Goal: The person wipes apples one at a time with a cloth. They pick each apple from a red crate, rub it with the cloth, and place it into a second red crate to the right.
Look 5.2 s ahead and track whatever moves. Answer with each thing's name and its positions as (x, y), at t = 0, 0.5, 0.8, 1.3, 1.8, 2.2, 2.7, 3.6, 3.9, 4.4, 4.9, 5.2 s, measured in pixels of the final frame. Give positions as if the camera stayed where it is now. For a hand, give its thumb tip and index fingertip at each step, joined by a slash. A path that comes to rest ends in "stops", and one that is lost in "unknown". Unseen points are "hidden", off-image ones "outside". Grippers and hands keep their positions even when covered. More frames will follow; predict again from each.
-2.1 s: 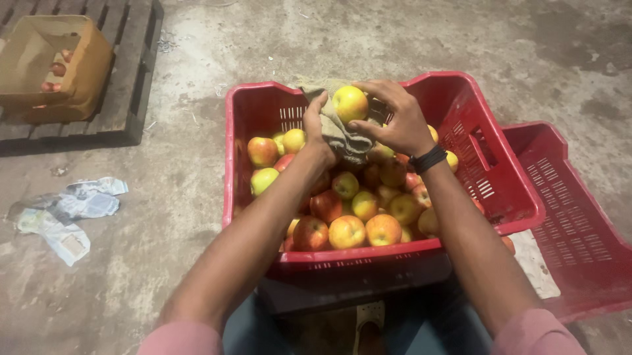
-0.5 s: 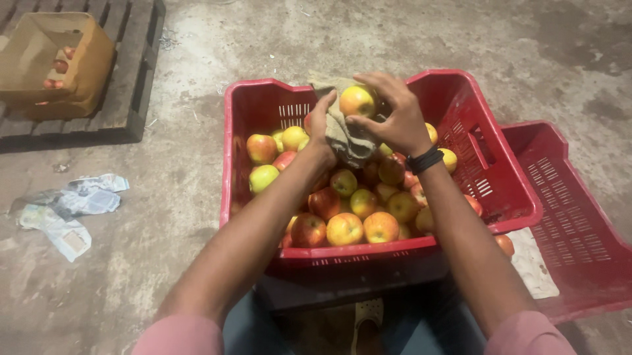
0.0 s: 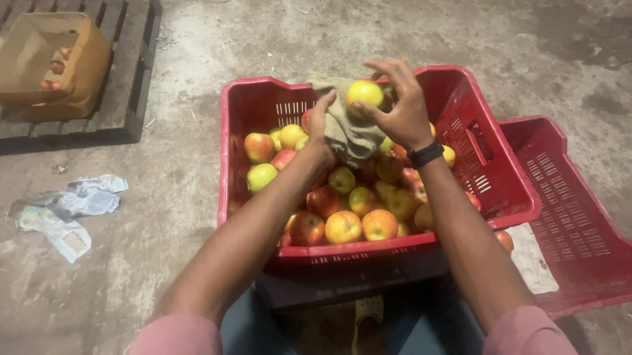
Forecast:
beige wiping cloth: (349, 126) (342, 134) (342, 136) (343, 133) (341, 136) (342, 134) (335, 135) (338, 131) (338, 129) (342, 134) (345, 131) (339, 131)
yellow apple with orange blush: (364, 97) (355, 105) (354, 108) (354, 104) (352, 110) (353, 108) (347, 111) (351, 102) (352, 100) (356, 97) (358, 92) (352, 101)
right hand: (352, 105)/(363, 63) (350, 120)/(352, 83) (347, 132)/(346, 86) (349, 123)/(352, 84) (351, 123)/(349, 90) (350, 124)/(352, 82) (346, 128)/(345, 91) (353, 116)/(355, 75) (350, 117)/(355, 78) (351, 119)/(357, 77) (355, 114)/(350, 87) (351, 128)/(352, 82)

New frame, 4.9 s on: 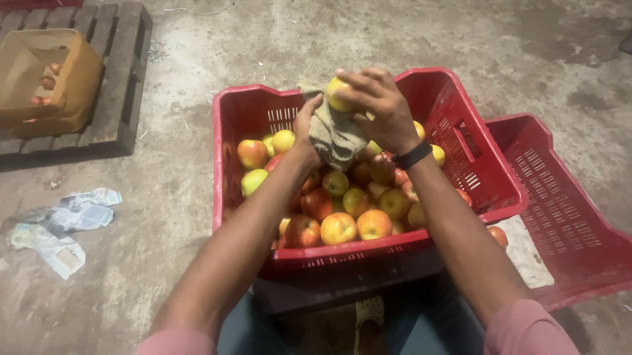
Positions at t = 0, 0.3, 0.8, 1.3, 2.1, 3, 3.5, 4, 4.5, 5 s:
beige wiping cloth: (335, 133) (329, 133) (327, 136) (328, 136) (327, 137) (331, 134) (331, 134) (338, 120) (322, 91) (318, 95)
yellow apple with orange blush: (343, 94) (339, 104) (340, 117) (339, 112) (337, 116) (337, 106) (343, 112) (420, 119) (543, 245) (525, 263)
left hand: (319, 93)/(342, 90) (315, 90)/(342, 88) (318, 90)/(345, 93) (317, 92)/(342, 92) (316, 92)/(340, 90) (317, 95)/(345, 91) (320, 92)/(351, 95) (318, 92)/(345, 91) (310, 77)/(323, 79) (298, 84)/(314, 81)
right hand: (341, 116)/(335, 89) (338, 129)/(336, 84) (334, 136)/(330, 98) (333, 134)/(329, 89) (334, 138)/(330, 93) (335, 122)/(336, 86) (337, 111)/(351, 85) (403, 132)/(406, 94) (527, 224)/(530, 225) (527, 113)/(535, 101)

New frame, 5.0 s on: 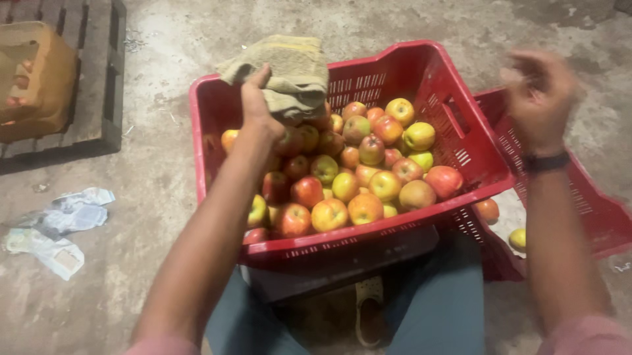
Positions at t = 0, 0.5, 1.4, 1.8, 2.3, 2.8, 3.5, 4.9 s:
beige wiping cloth: (288, 77) (302, 95) (322, 133) (313, 126) (309, 120) (309, 117) (319, 131) (310, 124)
red and yellow apple: (387, 129) (372, 117) (321, 120) (311, 99) (314, 94) (308, 93) (316, 108) (312, 95)
left hand: (266, 66)/(283, 62) (285, 77)/(312, 81) (301, 87)/(334, 96) (278, 83)/(316, 90) (274, 78)/(309, 77) (269, 80)/(304, 78) (286, 88)/(323, 94) (281, 79)/(319, 88)
right hand: (507, 82)/(515, 70) (372, 130)/(364, 108) (309, 96)/(331, 106) (314, 114)/(308, 78) (319, 112)/(310, 76) (320, 95)/(314, 68) (312, 94)/(314, 84) (309, 122)/(300, 72)

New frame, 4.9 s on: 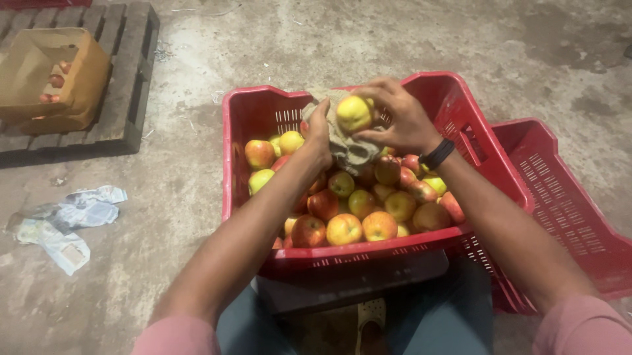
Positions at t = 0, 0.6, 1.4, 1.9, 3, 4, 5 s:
right hand: (354, 138)/(353, 92) (367, 126)/(364, 84) (357, 139)/(355, 96) (361, 121)/(361, 80) (365, 130)/(358, 81) (373, 139)/(355, 102) (366, 138)/(352, 100)

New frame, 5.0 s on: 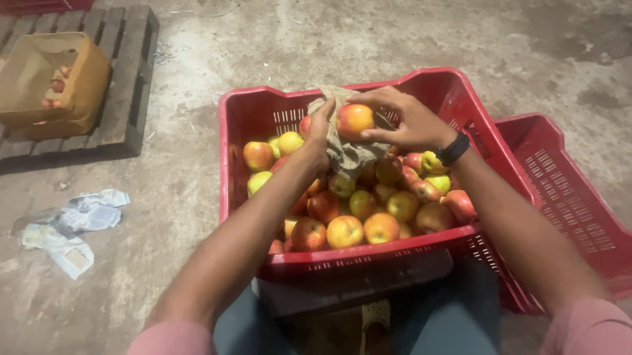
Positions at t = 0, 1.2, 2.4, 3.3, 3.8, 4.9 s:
red and yellow apple: (355, 121) (359, 106) (348, 124) (359, 108) (362, 108) (366, 125)
right hand: (363, 139)/(348, 100) (357, 133)/(355, 86) (360, 146)/(343, 101) (364, 128)/(362, 84) (362, 134)/(356, 95) (361, 131)/(362, 92)

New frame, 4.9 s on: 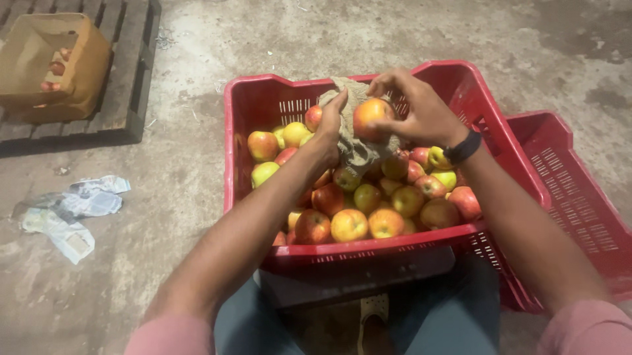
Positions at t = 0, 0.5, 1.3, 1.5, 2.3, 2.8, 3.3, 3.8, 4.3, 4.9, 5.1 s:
beige wiping cloth: (355, 138) (362, 134) (364, 113) (362, 105) (363, 105) (351, 109) (341, 110) (353, 116) (349, 121) (354, 137) (350, 138)
red and yellow apple: (374, 119) (366, 109) (459, 54) (590, 85) (565, 264) hidden hidden hidden hidden hidden hidden
dark red and green apple: (395, 166) (395, 166) (395, 166) (395, 166) (395, 166) (421, 77) (346, 88) (360, 109) (361, 118) stops
left hand: (344, 87)/(373, 96) (344, 79)/(381, 99) (342, 77)/(377, 83) (335, 69)/(370, 76) (333, 69)/(368, 71) (329, 77)/(363, 83) (318, 72)/(357, 78) (325, 82)/(356, 97) (325, 81)/(347, 97) (333, 95)/(361, 102) (331, 94)/(365, 102)
right hand: (368, 126)/(371, 86) (379, 123)/(372, 71) (458, 76)/(480, 45) (569, 96)/(606, 76) (412, 153)/(419, 145) (415, 104)/(412, 56) (346, 109)/(355, 73) (365, 99)/(362, 90) (365, 112)/(354, 96) (370, 111)/(371, 98) (371, 131)/(363, 98)

